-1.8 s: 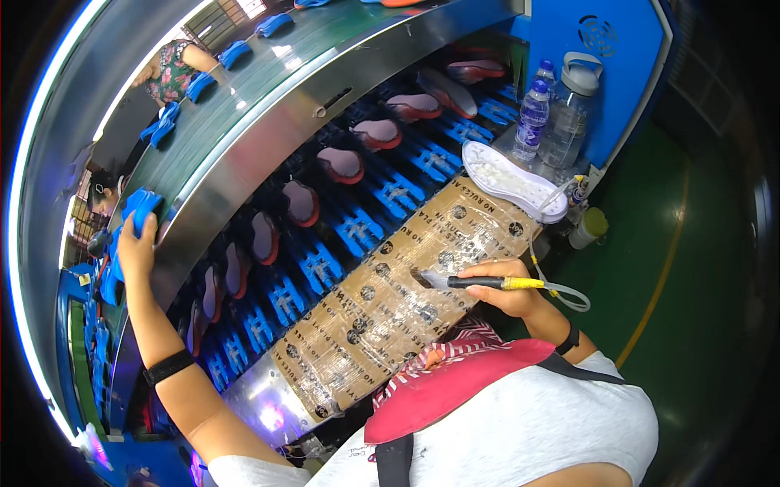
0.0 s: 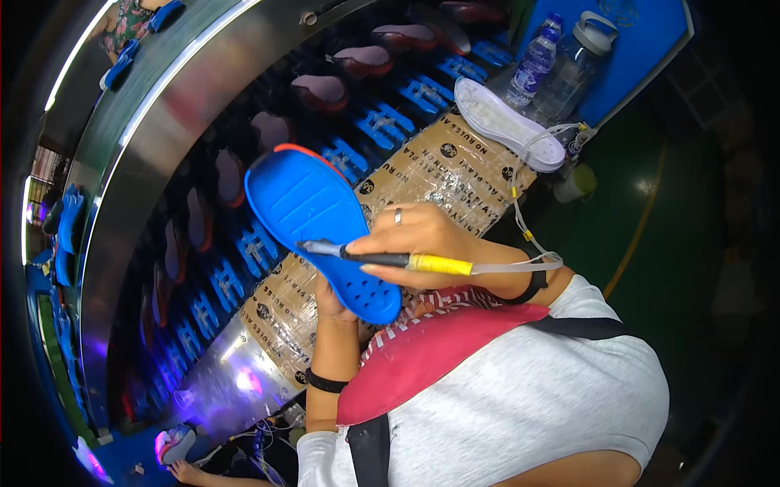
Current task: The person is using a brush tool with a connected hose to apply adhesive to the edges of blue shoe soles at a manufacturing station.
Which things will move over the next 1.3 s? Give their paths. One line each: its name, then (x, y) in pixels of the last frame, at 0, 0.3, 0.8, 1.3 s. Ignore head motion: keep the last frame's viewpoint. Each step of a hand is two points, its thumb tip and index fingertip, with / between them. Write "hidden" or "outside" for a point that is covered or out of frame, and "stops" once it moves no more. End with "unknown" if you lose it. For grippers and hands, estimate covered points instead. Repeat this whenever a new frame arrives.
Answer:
blue shoe sole with red toe edge: (321, 231) (290, 230) (299, 221) (365, 248)
black and yellow glue brush with hose: (388, 259) (385, 285) (403, 301) (393, 311)
left hand: (313, 259)/(344, 231) (286, 256)/(328, 219) (279, 251)/(316, 228) (338, 246)/(356, 253)
right hand: (373, 277)/(357, 262) (369, 293)/(352, 278) (397, 324)/(371, 320) (386, 323)/(366, 319)

